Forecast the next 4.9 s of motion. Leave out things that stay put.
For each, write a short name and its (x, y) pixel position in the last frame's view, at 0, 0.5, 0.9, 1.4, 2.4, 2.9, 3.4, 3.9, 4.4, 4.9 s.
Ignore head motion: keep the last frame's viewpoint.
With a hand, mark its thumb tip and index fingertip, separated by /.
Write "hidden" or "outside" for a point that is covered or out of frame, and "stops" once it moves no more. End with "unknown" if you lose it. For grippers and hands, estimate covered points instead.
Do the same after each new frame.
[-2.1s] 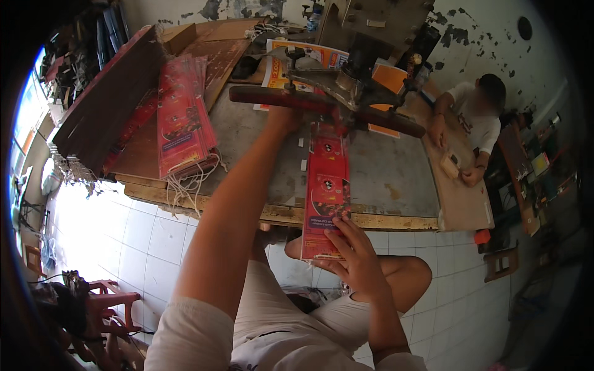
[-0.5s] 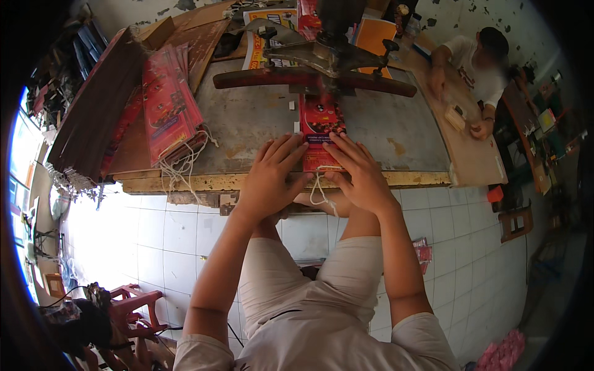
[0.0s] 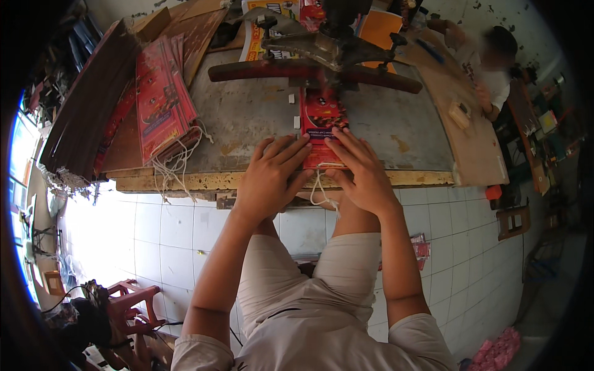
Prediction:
small wooden block: (459, 114) (459, 114) (459, 114) (450, 114) (321, 111) (321, 106) (317, 103) (331, 115) (458, 105) (464, 107)
left hand: (309, 174)/(309, 145) (310, 173)/(308, 146) (330, 191)/(329, 156) (346, 202)/(343, 166) (349, 202)/(345, 164) (351, 204)/(348, 167) (352, 205)/(349, 171) (337, 211)/(340, 179) (274, 203)/(257, 185) (272, 201)/(255, 189)
right hand: (326, 173)/(329, 140) (326, 174)/(330, 141) (444, 122)/(452, 110) (452, 126)/(455, 113) (329, 136)/(322, 115) (331, 138)/(326, 116) (333, 135)/(332, 116) (334, 153)/(339, 133) (456, 119)/(461, 108) (454, 126)/(457, 119)

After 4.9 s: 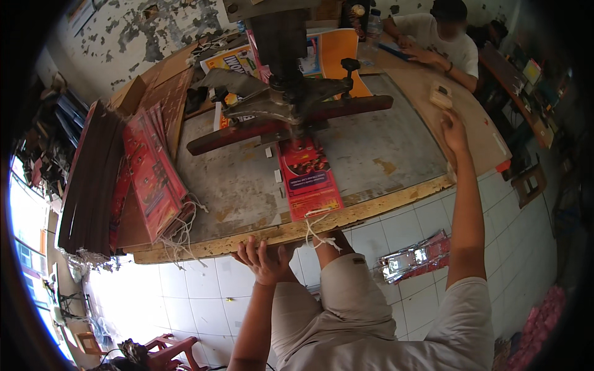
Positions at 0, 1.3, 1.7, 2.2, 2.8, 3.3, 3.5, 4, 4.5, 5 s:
long red printed packaging strip: (304, 165) (311, 155) (462, 220) (488, 263) (424, 260) (420, 265) stops
long red printed packaging strip: (151, 173) (151, 173) (151, 173) (151, 173) (143, 179) (215, 288) (256, 291) (361, 244) (330, 245) (330, 247)
left hand: (280, 246)/(260, 240) (284, 241)/(269, 225) (259, 247)/(248, 233) (162, 225)/(155, 208) (142, 210)/(142, 198) outside/(341, 354) (310, 352)/(305, 337) (316, 236)/(312, 213) (307, 229)/(296, 202) (306, 232)/(296, 204)
right hand: (442, 119)/(444, 111) (354, 202)/(341, 183) (553, 265)/(552, 247) (516, 262)/(516, 257) (379, 270)/(377, 264) (265, 277)/(251, 269) (325, 310)/(305, 269) (388, 279)/(389, 238) (353, 279)/(362, 235) (356, 281)/(364, 240)

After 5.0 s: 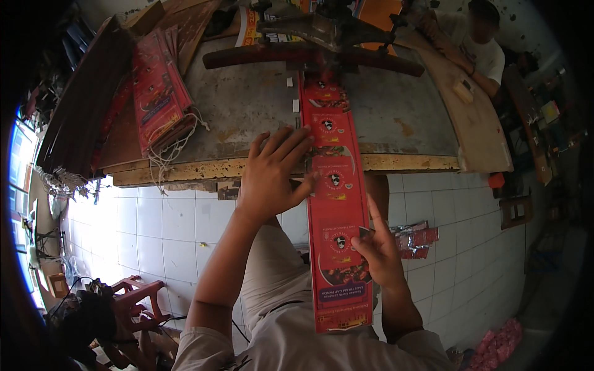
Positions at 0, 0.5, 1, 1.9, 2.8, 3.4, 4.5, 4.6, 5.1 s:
small wooden block: (463, 91) (463, 91) (463, 91) (463, 90) (431, 117) (335, 124) (324, 93) stops
right hand: (354, 238)/(367, 197) (354, 239)/(367, 197) (354, 239)/(367, 198) (458, 99)/(464, 87) (434, 146)/(436, 124) (346, 160)/(332, 135) (334, 118)/(329, 97) (333, 117)/(329, 95) (332, 116)/(334, 94)

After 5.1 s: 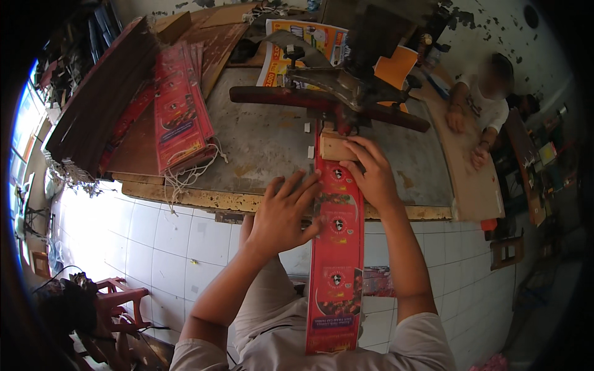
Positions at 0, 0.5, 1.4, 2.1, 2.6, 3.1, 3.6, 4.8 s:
small wooden block: (338, 146) (427, 168) (466, 150) (467, 154) (467, 154) (467, 154) (467, 154) (462, 150)
long red printed packaging strip: (338, 229) (338, 229) (338, 229) (340, 230) (341, 186) (344, 187) (344, 189) (351, 193)
left hand: (318, 217)/(318, 183) (288, 233)/(283, 205) (290, 229)/(281, 207) (322, 259)/(316, 230) (313, 223)/(319, 186) (303, 216)/(320, 187) (318, 223)/(319, 188) (304, 219)/(320, 191)
right hand: (342, 164)/(346, 143) (423, 195)/(429, 181) (458, 168)/(468, 156) (346, 230)/(356, 191) (343, 182)/(354, 148) (345, 200)/(358, 165) (347, 203)/(358, 168) (462, 161)/(466, 149)

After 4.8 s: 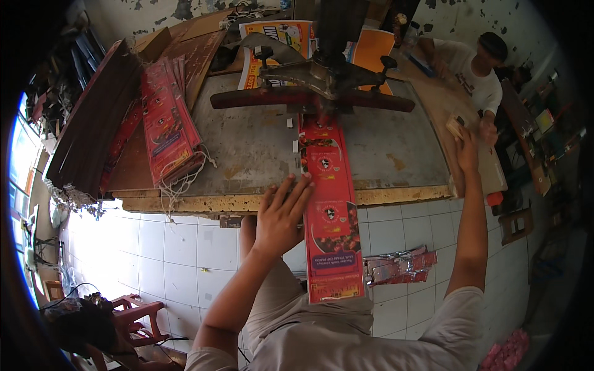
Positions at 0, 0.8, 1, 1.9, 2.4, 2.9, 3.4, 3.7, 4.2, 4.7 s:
small wooden block: (456, 126) (329, 157) (326, 138) (323, 135) (348, 171) (460, 124) stops
long red printed packaging strip: (328, 173) (328, 173) (328, 173) (328, 173) (328, 173) (328, 173) (328, 173) (328, 178) (323, 161) (324, 142)
left hand: (300, 212)/(311, 183) (310, 213)/(310, 181) (311, 213)/(312, 181) (313, 218)/(310, 185) (301, 225)/(297, 198) (303, 225)/(297, 201) (306, 227)/(299, 203) (320, 238)/(308, 208) (317, 234)/(310, 202) (319, 215)/(310, 172)
right hand: (458, 137)/(461, 125) (343, 184)/(335, 164) (337, 159)/(329, 141) (333, 154)/(335, 137) (360, 202)/(363, 183) (457, 139)/(463, 129) (400, 185)/(404, 164) (348, 214)/(352, 177) (345, 196)/(348, 162) (337, 170)/(345, 137)

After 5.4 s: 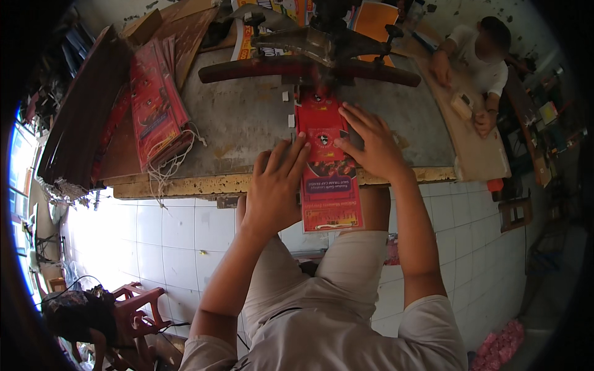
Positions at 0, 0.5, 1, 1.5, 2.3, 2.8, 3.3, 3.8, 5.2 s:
small wooden block: (462, 106) (462, 106) (462, 106) (450, 108) (321, 106) (319, 106) (325, 107) (451, 111) (473, 107)
left hand: (315, 191)/(307, 144) (317, 191)/(308, 144) (318, 195)/(310, 146) (314, 193)/(310, 153) (313, 191)/(307, 152) (313, 196)/(306, 155) (310, 191)/(307, 154) (294, 204)/(286, 179) (267, 135)/(266, 119)
right hand: (335, 144)/(344, 110) (337, 144)/(346, 109) (436, 113)/(442, 102) (456, 119)/(458, 107) (324, 132)/(318, 108) (327, 133)/(324, 111) (329, 134)/(333, 113) (449, 124)/(453, 113) (326, 233)/(333, 191)

